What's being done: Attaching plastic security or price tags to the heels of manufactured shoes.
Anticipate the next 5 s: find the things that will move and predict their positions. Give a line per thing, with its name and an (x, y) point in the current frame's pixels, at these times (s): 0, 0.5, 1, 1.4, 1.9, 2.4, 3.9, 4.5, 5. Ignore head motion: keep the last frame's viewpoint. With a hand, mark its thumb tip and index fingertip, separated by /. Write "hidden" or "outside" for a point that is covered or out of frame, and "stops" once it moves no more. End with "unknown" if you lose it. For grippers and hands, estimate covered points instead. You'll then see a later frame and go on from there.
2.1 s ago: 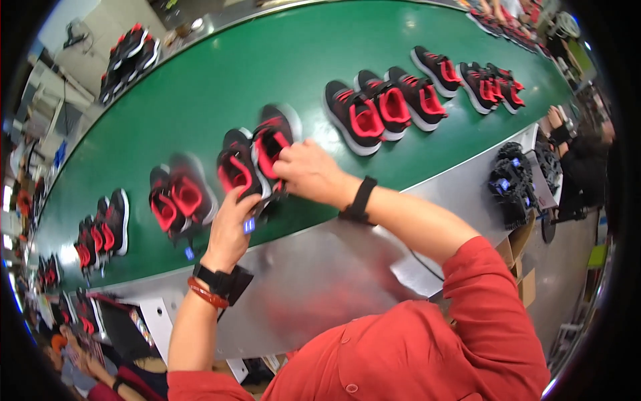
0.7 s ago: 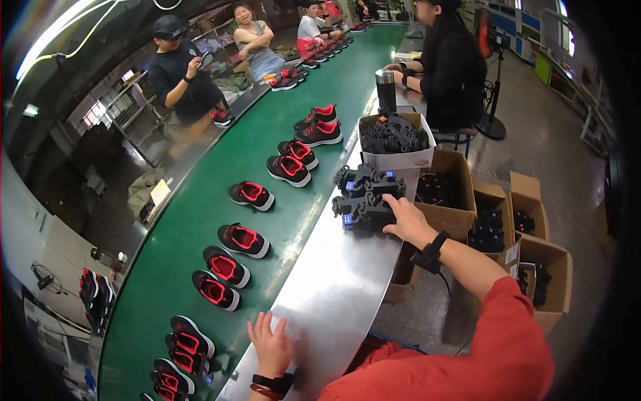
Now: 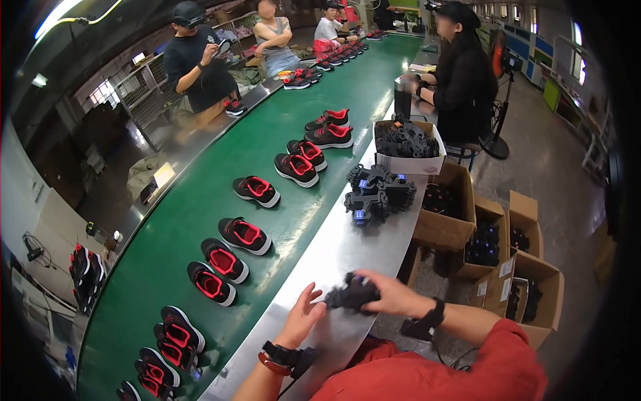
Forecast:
bunch of black plastic hanger tags: (353, 295) (280, 334) (293, 341) (268, 329) (233, 354) (262, 368) (276, 339) (279, 329) (279, 328)
left hand: (321, 301)/(318, 287) (295, 354)/(269, 330) (305, 354)/(280, 332) (277, 350)/(248, 330) (237, 346)/(246, 333) (270, 353)/(282, 352) (288, 354)/(277, 340) (283, 345)/(280, 333) (290, 346)/(272, 326)
right hand: (364, 310)/(356, 274) (311, 341)/(283, 336) (312, 349)/(287, 323) (281, 347)/(280, 321) (277, 355)/(251, 343) (283, 374)/(286, 366) (368, 343)/(375, 342) (394, 256)/(390, 259) (381, 244)/(377, 245)

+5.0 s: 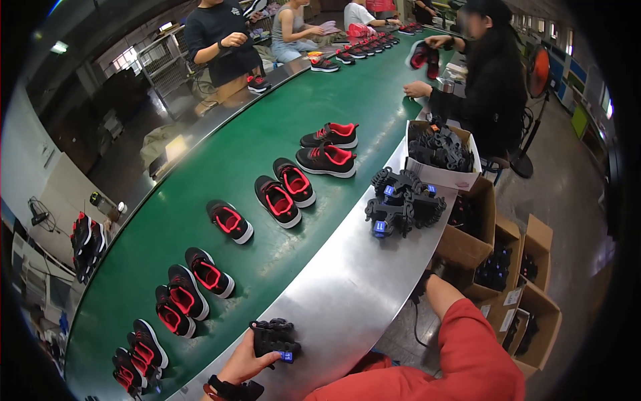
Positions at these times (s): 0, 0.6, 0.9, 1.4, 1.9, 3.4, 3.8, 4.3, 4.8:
bunch of black plastic hanger tags: (274, 339) (268, 337) (265, 346) (269, 348) (253, 372) (255, 367) (261, 366) (259, 372) (259, 374)
black and red sneaker: (174, 313) (174, 313) (174, 313) (174, 313) (174, 313) (174, 313) (174, 313) (174, 313) (152, 338)
left hand: (283, 355)/(267, 330) (264, 351)/(264, 324) (267, 362)/(261, 329) (279, 362)/(269, 333) (254, 382)/(256, 368) (267, 382)/(256, 364) (272, 385)/(259, 368) (266, 393)/(253, 376) (179, 347)/(165, 332)
right hand: (395, 255)/(391, 255) (403, 328)/(404, 324) unknown

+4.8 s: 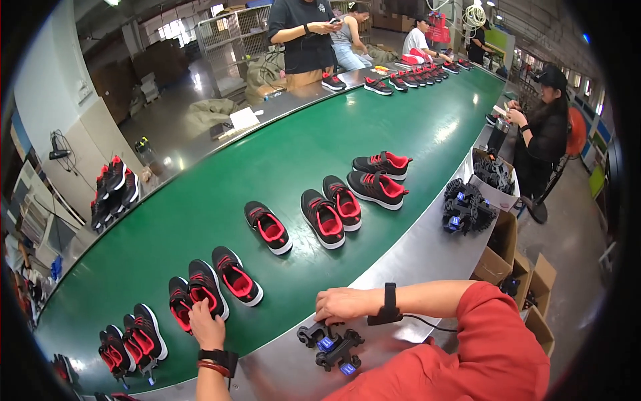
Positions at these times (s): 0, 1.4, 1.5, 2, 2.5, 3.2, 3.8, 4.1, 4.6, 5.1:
bunch of black plastic hanger tags: (334, 348) (351, 342) stops
black and red sneaker: (183, 304) (160, 322) (158, 323) (156, 322) (163, 324) (154, 323) stops
black and red sneaker: (207, 289) (207, 289) (207, 289) (207, 289) (199, 288) (179, 304) (168, 310) stops
black and red sneaker: (236, 276) (236, 276) (236, 276) (236, 276) (236, 276) (236, 276) (197, 283) (196, 285) (201, 289) (205, 285)
black hanger tag with blue label: hidden (186, 335) (187, 336) (187, 344) (183, 333) (184, 342) (172, 342) stops
black hanger tag with blue label: hidden hidden hidden hidden hidden hidden hidden (314, 335) (245, 317) (232, 308)
left hand: (216, 319)/(205, 300) (188, 341)/(182, 331) (190, 341)/(185, 332) (188, 340)/(184, 323) (186, 346)/(189, 335) (182, 354)/(184, 337) (203, 305)/(198, 293) (219, 312)/(215, 307) (226, 317)/(223, 311) (221, 317)/(220, 299)
right hand: (328, 326)/(322, 321) (206, 333)/(201, 323) (206, 334)/(201, 324) (200, 338)/(197, 337) (201, 319)/(195, 309) (199, 324)/(182, 317) (333, 330)/(317, 323) (327, 331)/(326, 323) (251, 314)/(247, 308) (225, 277)/(216, 269)

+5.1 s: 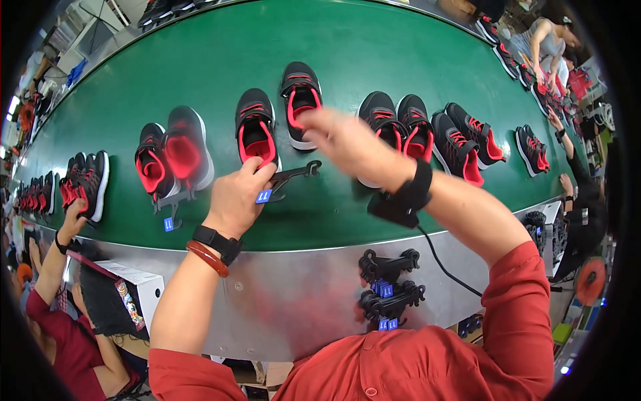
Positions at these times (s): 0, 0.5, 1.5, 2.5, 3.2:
black and red sneaker: (256, 128) (246, 131) (284, 138) stops
black and red sneaker: (301, 100) (299, 108) (273, 129) stops
black and red sneaker: (381, 122) (381, 122) (373, 140) (350, 141) (333, 146)
black and red sneaker: (416, 127) (416, 127) (416, 127) (416, 127) (393, 131)
black hanger tag with blue label: (285, 180) (272, 164) (315, 192) stops
black hanger tag with blue label: hidden hidden (384, 263) (363, 233) (343, 183)
left hand: (261, 185)/(276, 161) (254, 178)/(265, 163) (346, 178)/(363, 158) (355, 201)/(362, 190) (324, 198)/(340, 186)
right hand: (308, 136)/(300, 119) (303, 156)/(305, 138) (410, 269)/(411, 257) (397, 235)/(375, 218) (381, 184)/(388, 166)

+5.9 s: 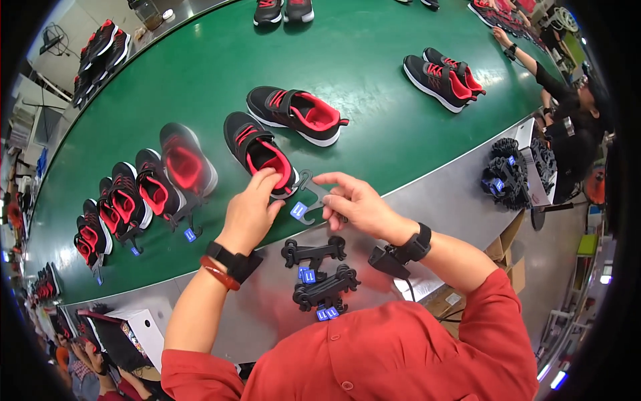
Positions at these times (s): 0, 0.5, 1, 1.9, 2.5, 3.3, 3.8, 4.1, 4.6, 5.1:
black and red sneaker: (259, 153) (244, 143) (225, 164) (204, 181) (198, 184) (88, 239) stops
black and red sneaker: (296, 114) (296, 114) (279, 124) (271, 123) (248, 138) (106, 221) stops
black hanger tag with blue label: (311, 197) (291, 216) (274, 193) (247, 204) (237, 207) (113, 265) stops
black and red sneaker: hidden hidden hidden hidden hidden (175, 163) (173, 168) (172, 165) (165, 172) (164, 173)
black and red sneaker: hidden hidden hidden hidden hidden (204, 145) (206, 151) (206, 149) (196, 156) (194, 156)
left hand: (280, 201)/(279, 173) (265, 203)/(275, 182) (258, 206)/(267, 190) (245, 206)/(256, 196) (239, 207)/(245, 204) (200, 206)/(202, 197) (187, 210)/(192, 198) (182, 208)/(189, 195) (180, 214)/(187, 201) (176, 217)/(184, 201)
right hand: (326, 198)/(315, 182) (303, 211)/(284, 203) (325, 137)/(311, 131) (300, 175)/(300, 163) (282, 181)/(280, 168) (297, 184)/(286, 158) (361, 181)/(360, 161) (367, 179)/(369, 160) (371, 179)/(371, 160) (378, 177)/(379, 159)

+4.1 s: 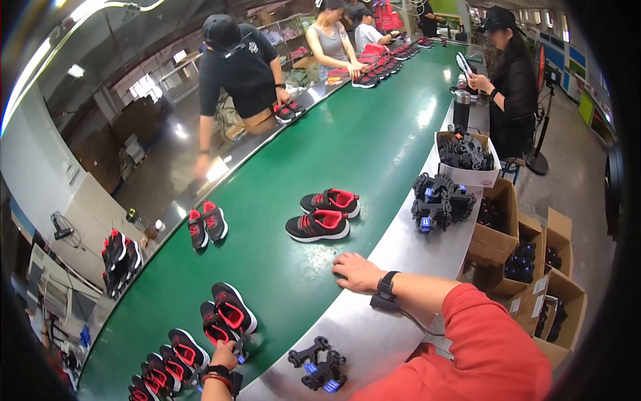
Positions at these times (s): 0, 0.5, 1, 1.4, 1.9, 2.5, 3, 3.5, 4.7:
black and red sneaker: (317, 227) (317, 227) (317, 227) (317, 227) (317, 227) (317, 227) (317, 227) (317, 227) (242, 289)
black and red sneaker: (330, 204) (330, 204) (330, 204) (330, 204) (330, 204) (330, 204) (330, 204) (330, 204) (269, 281)
black and red sneaker: hidden hidden hidden hidden hidden hidden (329, 189) (331, 204) (289, 254)
black and red sneaker: hidden hidden hidden hidden hidden hidden (348, 183) (348, 183) (312, 236)
black and red sneaker: (217, 325) (215, 331) (216, 331) (209, 335) (201, 336) (196, 338) (192, 341) hidden (182, 364)
black and red sneaker: (234, 308) (231, 314) (229, 314) (226, 320) (222, 321) (218, 324) (214, 327) (209, 329) (209, 329)
left hand: (235, 354)/(237, 345) (235, 360)/(237, 350) (233, 361)/(235, 350) (227, 369)/(230, 355) (218, 362)/(218, 351) (204, 361)/(202, 350) (201, 365)/(202, 355) (286, 298)/(286, 275) (281, 311)/(272, 302)
right hand: (340, 282)/(335, 271) (342, 281)/(337, 270) (347, 277)/(341, 266) (344, 277)/(339, 268) (341, 277)/(336, 267) (332, 277)/(330, 271) (342, 269)/(342, 269) (344, 231)/(338, 211) (303, 281)/(308, 269)

